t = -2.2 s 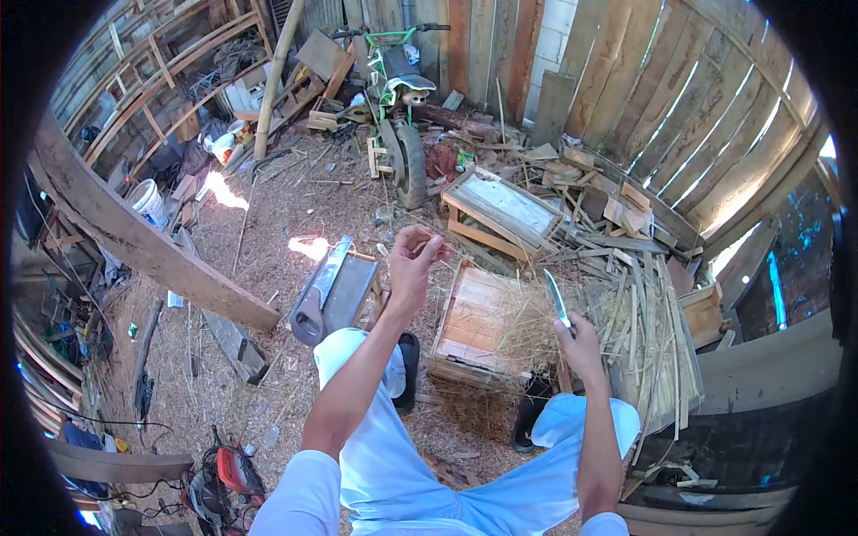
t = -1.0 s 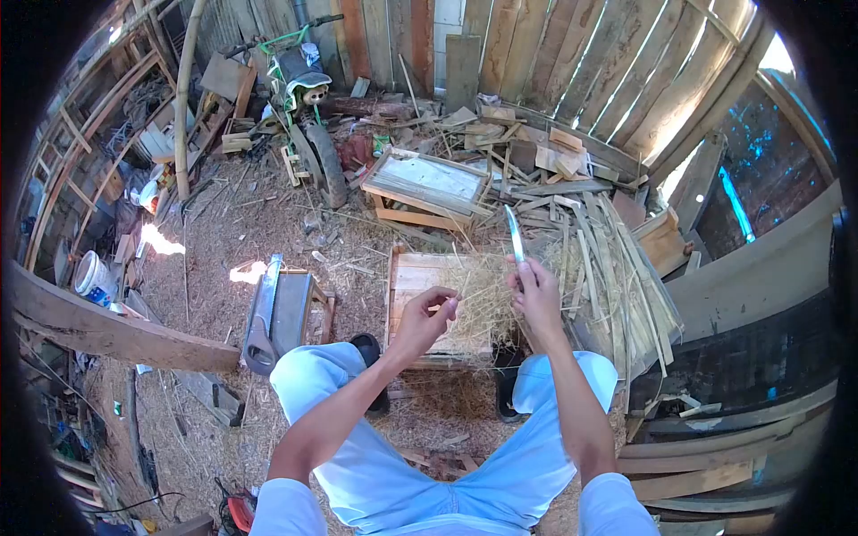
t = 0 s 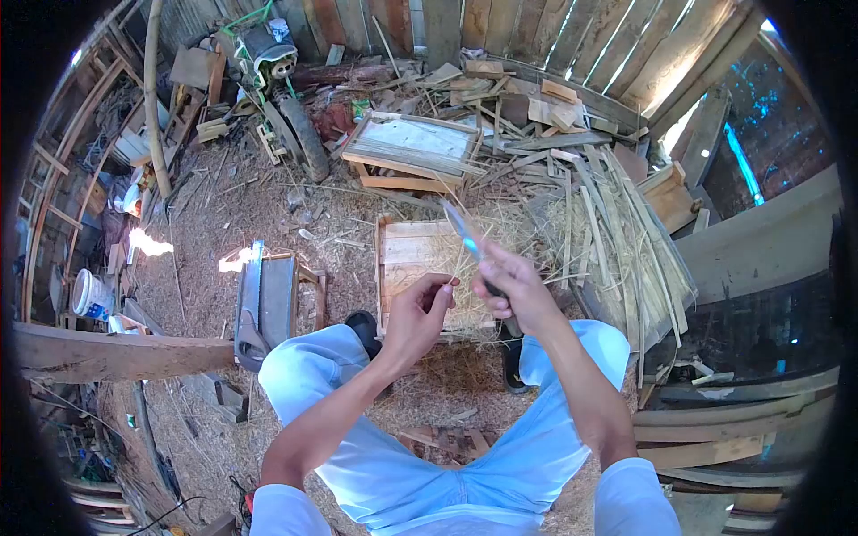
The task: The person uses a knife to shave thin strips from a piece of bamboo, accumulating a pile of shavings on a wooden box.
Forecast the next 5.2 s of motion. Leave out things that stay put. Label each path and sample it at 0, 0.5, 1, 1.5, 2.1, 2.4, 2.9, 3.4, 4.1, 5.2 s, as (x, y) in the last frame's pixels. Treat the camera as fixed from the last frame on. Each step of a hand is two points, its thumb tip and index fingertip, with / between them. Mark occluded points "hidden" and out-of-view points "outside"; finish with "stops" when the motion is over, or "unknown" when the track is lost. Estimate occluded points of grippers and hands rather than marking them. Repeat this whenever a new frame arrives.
knife with dark handle: (479, 260) (480, 257) (471, 269) (490, 253) (503, 243) (509, 254) (460, 273) (541, 223) (460, 278) (460, 278)
thin bamboo strip: (476, 257) (479, 250) (479, 258) (478, 261) (477, 263) (462, 252) (474, 262) (458, 265) (477, 256) (478, 251)
left hand: (450, 286)/(455, 280) (453, 286)/(460, 286) (453, 290)/(461, 293) (453, 289)/(459, 295) (443, 298)/(450, 307) (439, 284)/(446, 294) (445, 293)/(450, 302) (439, 295)/(445, 305) (448, 288)/(453, 296) (445, 292)/(449, 294)
right hand: (487, 259)/(472, 245) (486, 259)/(466, 255) (486, 266)/(465, 262) (500, 252)/(478, 246) (515, 245)/(497, 238) (513, 249)/(495, 238) (476, 274)/(453, 276) (542, 221)/(519, 216) (468, 282)/(459, 294) (466, 278)/(451, 280)

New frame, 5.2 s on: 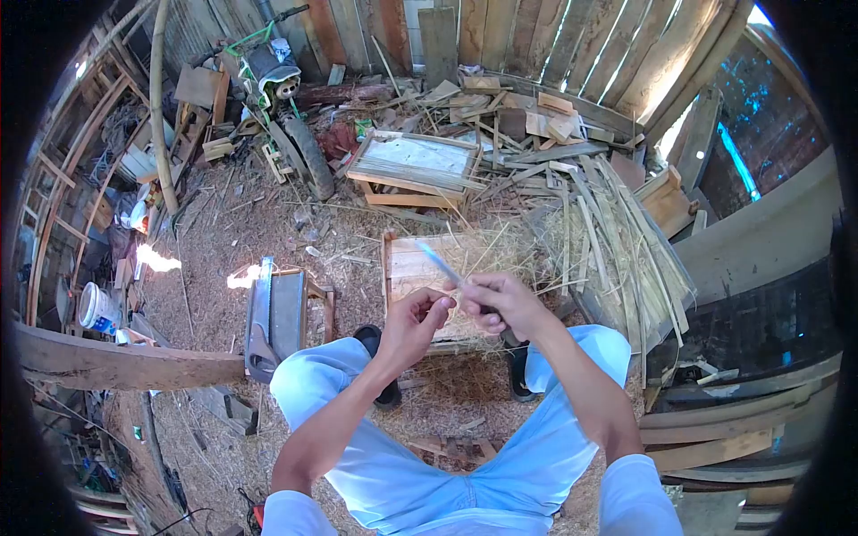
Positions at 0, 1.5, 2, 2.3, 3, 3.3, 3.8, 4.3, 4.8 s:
knife with dark handle: (463, 285) (500, 252) (510, 247) (476, 270) (508, 249) (469, 284) (471, 285) (520, 243) (569, 229)
left hand: (449, 299)/(453, 301) (452, 307)/(456, 312) (451, 306)/(455, 313) (447, 302)/(448, 306) (440, 300)/(438, 298) (442, 303)/(440, 297) (445, 299)/(445, 292) (434, 301)/(435, 295) (406, 281)/(403, 279)
right hand: (468, 286)/(455, 289) (507, 252)/(491, 260) (515, 245)/(497, 247) (482, 273)/(470, 278) (514, 248)/(496, 243) (477, 285)/(459, 282) (478, 279)/(465, 280) (525, 244)/(511, 244) (572, 219)/(558, 215)

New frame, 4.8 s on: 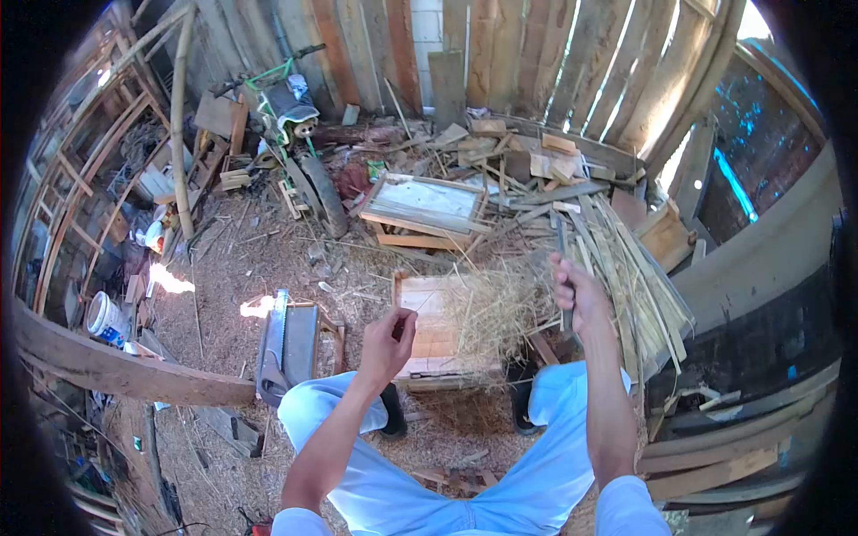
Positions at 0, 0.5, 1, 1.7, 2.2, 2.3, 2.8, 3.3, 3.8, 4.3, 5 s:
knife with dark handle: (563, 268) (460, 307) (480, 317) (539, 339) (598, 286) (596, 284) (460, 395) (451, 418) (499, 375) (451, 411) (588, 318)
thin bamboo strip: (483, 297) (399, 261) (404, 283) (433, 334) (497, 349) (498, 346) (483, 333) (498, 355) (497, 374) (517, 357) (509, 368)
left hand: (414, 316)/(412, 315) (412, 280)/(416, 281) (408, 283)/(405, 279) (317, 300)/(318, 297) (405, 401)/(407, 394) (419, 404)/(421, 397) (435, 396)/(440, 390) (445, 425)/(449, 422) (436, 435)/(440, 430) (435, 424)/(437, 423) (402, 430)/(404, 427)
right hand: (565, 259)/(554, 256) (456, 321)/(453, 325) (472, 331)/(470, 329) (526, 341)/(525, 360) (583, 293)/(573, 310) (581, 290)/(570, 303) (465, 401)/(453, 378) (465, 427)/(446, 416) (510, 380)/(493, 373) (462, 415)/(450, 425) (588, 322)/(567, 316)

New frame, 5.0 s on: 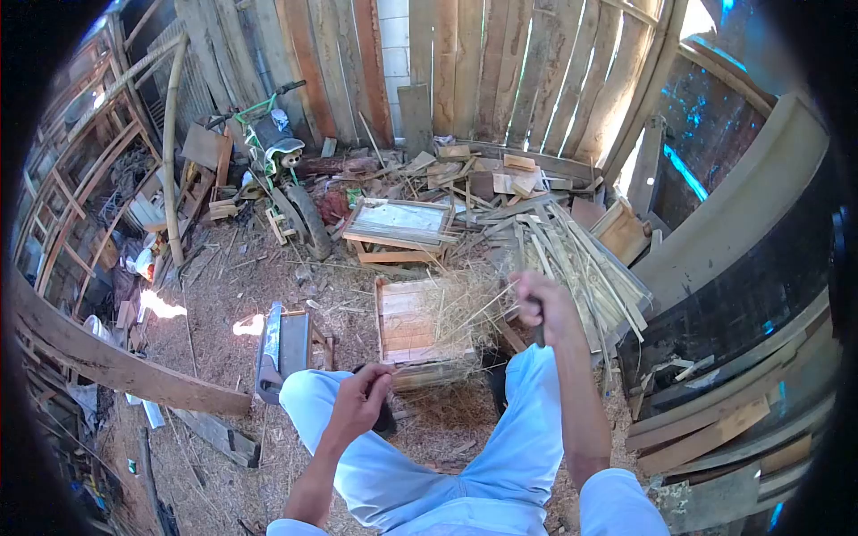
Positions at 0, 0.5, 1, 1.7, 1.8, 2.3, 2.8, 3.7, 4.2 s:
knife with dark handle: (527, 275) (444, 311) (477, 301) (514, 261) (515, 255) (431, 287) (422, 307) (520, 253) (436, 296)
thin bamboo strip: (469, 319) (456, 303) (456, 313) (458, 302) (447, 299) (410, 287) (435, 255) (446, 310) (376, 271)
left hand: (389, 377)/(390, 377) (390, 357)/(391, 352) (387, 361)/(389, 355) (380, 350)/(382, 345) (379, 346)/(380, 340) (404, 306)/(408, 308) (421, 326)/(426, 322) (409, 348)/(408, 347) (407, 302)/(408, 300)
right hand: (527, 276)/(511, 276) (451, 318)/(436, 312) (480, 297)/(462, 291) (515, 257)/(503, 259) (521, 246)/(510, 246) (437, 293)/(431, 283) (428, 309)/(421, 312) (512, 245)/(501, 246) (431, 299)/(430, 305)

